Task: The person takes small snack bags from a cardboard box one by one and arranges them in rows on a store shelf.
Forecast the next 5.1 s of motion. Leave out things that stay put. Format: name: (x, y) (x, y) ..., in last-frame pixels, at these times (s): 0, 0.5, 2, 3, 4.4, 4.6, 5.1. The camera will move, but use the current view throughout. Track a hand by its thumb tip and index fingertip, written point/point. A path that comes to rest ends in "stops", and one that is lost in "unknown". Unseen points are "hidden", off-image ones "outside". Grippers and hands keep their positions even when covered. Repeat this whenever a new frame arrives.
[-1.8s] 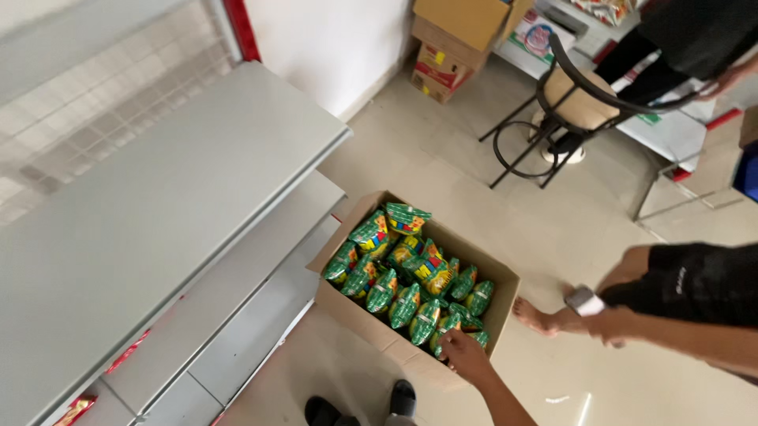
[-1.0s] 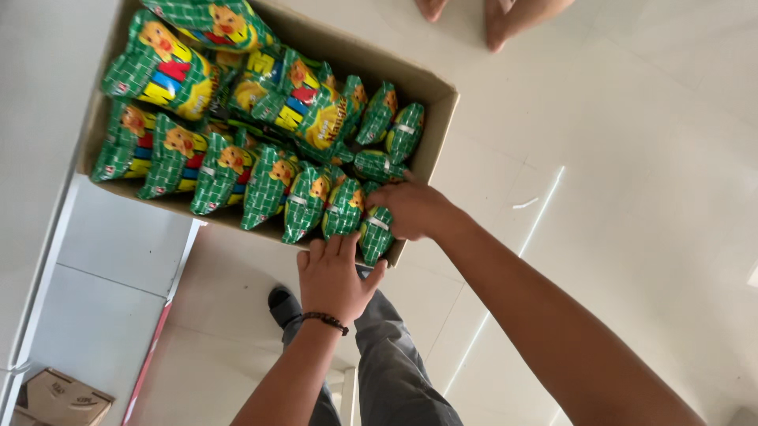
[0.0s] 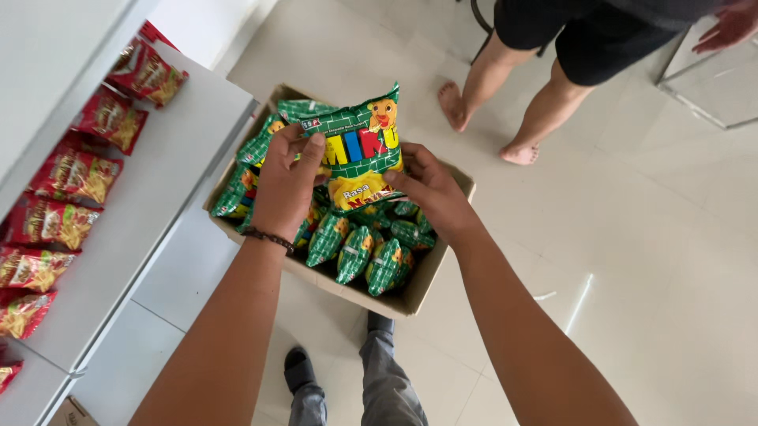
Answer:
green Miku snack bag: (390, 266) (390, 266) hidden hidden (389, 261) (393, 256) (386, 194)
right hand: (385, 176)/(387, 146) outside unknown

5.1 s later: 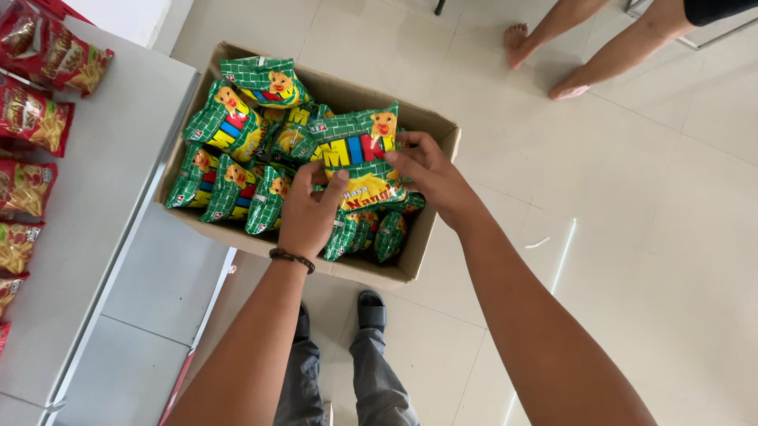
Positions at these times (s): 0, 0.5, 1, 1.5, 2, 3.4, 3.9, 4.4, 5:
green Miku snack bag: (359, 157) (323, 28) hidden hidden hidden hidden hidden hidden hidden
green Miku snack bag: (345, 233) (345, 233) (345, 233) (345, 233) (345, 233) (345, 233) (343, 217) (329, 143) hidden
left hand: (346, 174)/(329, 165) (265, 38)/(230, 17) unknown
right hand: (383, 156)/(393, 143) (339, 79)/(380, 24) unknown

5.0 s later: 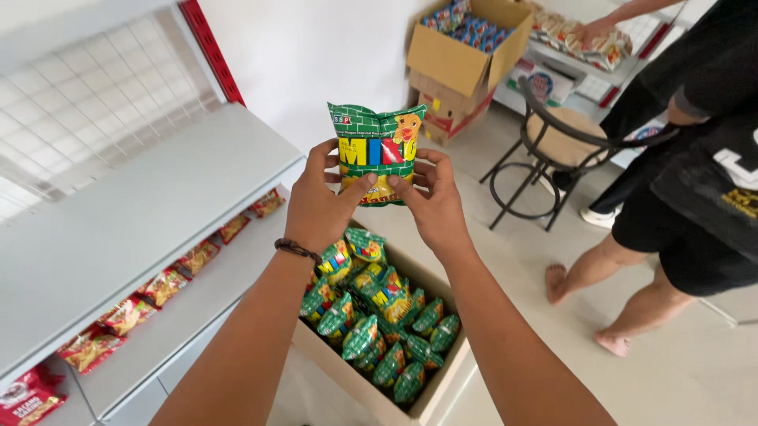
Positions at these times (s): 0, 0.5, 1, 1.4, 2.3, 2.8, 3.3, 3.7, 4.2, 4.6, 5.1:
green Miku snack bag: (377, 154) outside outside outside outside stops
green Miku snack bag: (361, 337) (361, 337) (361, 337) (361, 337) (361, 337) (363, 338) (367, 321) (379, 247) (368, 136) outside outside
left hand: (377, 175)/(336, 144) outside outside outside (268, 150)/(272, 143) (362, 360)/(343, 339) (355, 314)/(345, 313) (376, 248)/(355, 238) (368, 156)/(326, 131) (228, 11)/outside outside
right hand: (385, 178)/(410, 153) outside outside outside (380, 241)/(376, 239) (377, 345)/(377, 312) (376, 316)/(382, 308) (389, 253)/(398, 240) (382, 159)/(408, 128) (253, 25)/outside outside

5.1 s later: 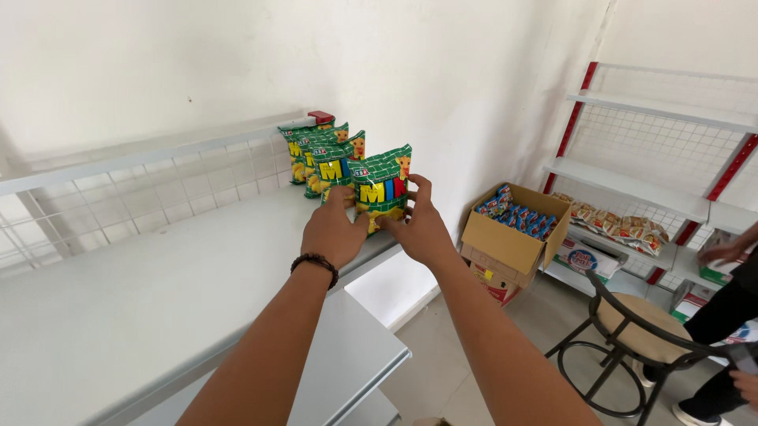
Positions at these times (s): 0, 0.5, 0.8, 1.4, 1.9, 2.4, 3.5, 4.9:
green Miku snack bag: (380, 189) (357, 183) (369, 193) stops
green Miku snack bag: outside outside outside outside outside outside (339, 240) (256, 169)
left hand: (367, 216)/(351, 193) (347, 219)/(332, 189) (362, 238)/(354, 221) outside outside outside (355, 274)/(298, 242) (249, 171)/(217, 174)
right hand: (375, 222)/(408, 180) (352, 205)/(381, 168) (424, 240)/(445, 202) outside outside outside (392, 308)/(404, 263) (328, 273)/(318, 268)

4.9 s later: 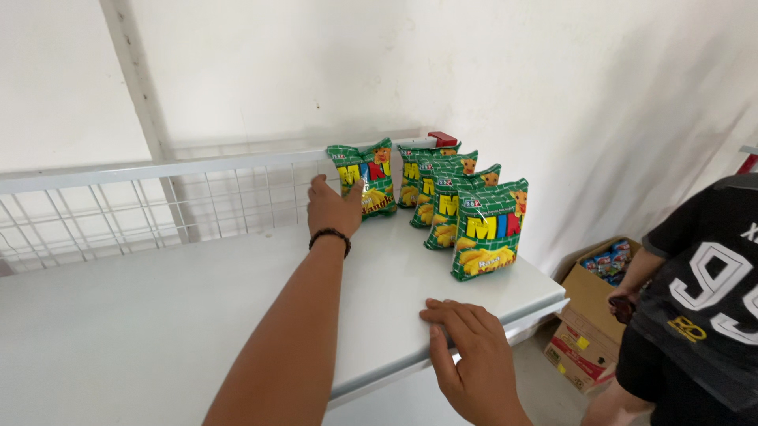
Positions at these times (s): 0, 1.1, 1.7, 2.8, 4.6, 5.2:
green Miku snack bag: hidden outside outside (538, 351) (392, 202) (388, 185)
left hand: (359, 181)/(324, 179) outside outside outside/(533, 389) (391, 203)/(345, 186) outside
right hand: (435, 329)/(422, 317) outside outside outside/(636, 405) (427, 310)/(426, 302) outside

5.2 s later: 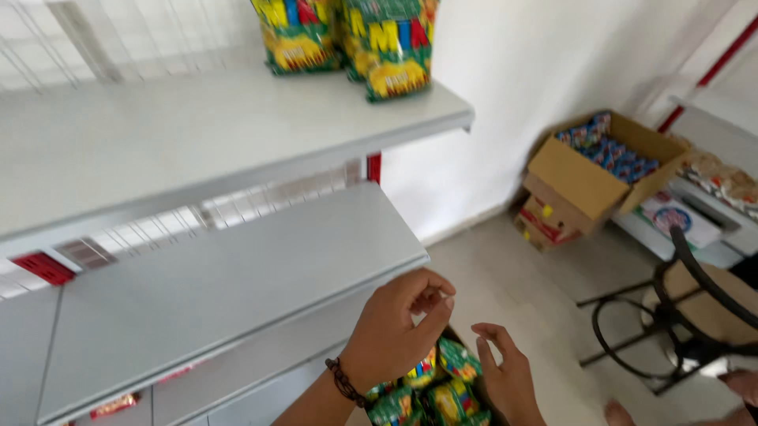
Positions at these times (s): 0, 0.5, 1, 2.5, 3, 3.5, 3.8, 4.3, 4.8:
green Miku snack bag: (463, 398) (463, 398) (465, 396) (493, 237) (330, 66) (273, 25) (285, 27) (288, 36) (283, 43)
left hand: (445, 300)/(450, 305) outside (457, 405)/(444, 380) (484, 276)/(441, 232) (293, 72)/(270, 53) (250, 36)/(232, 25) (265, 41)/(250, 34) (267, 44)/(257, 46) (263, 47)/(245, 47)
right hand: (481, 339)/(472, 332) outside outside/(472, 417) (503, 279)/(513, 239) (349, 98)/(375, 69) (283, 74)/(294, 40) (289, 82)/(307, 45) (293, 82)/(312, 50) (303, 86)/(315, 55)

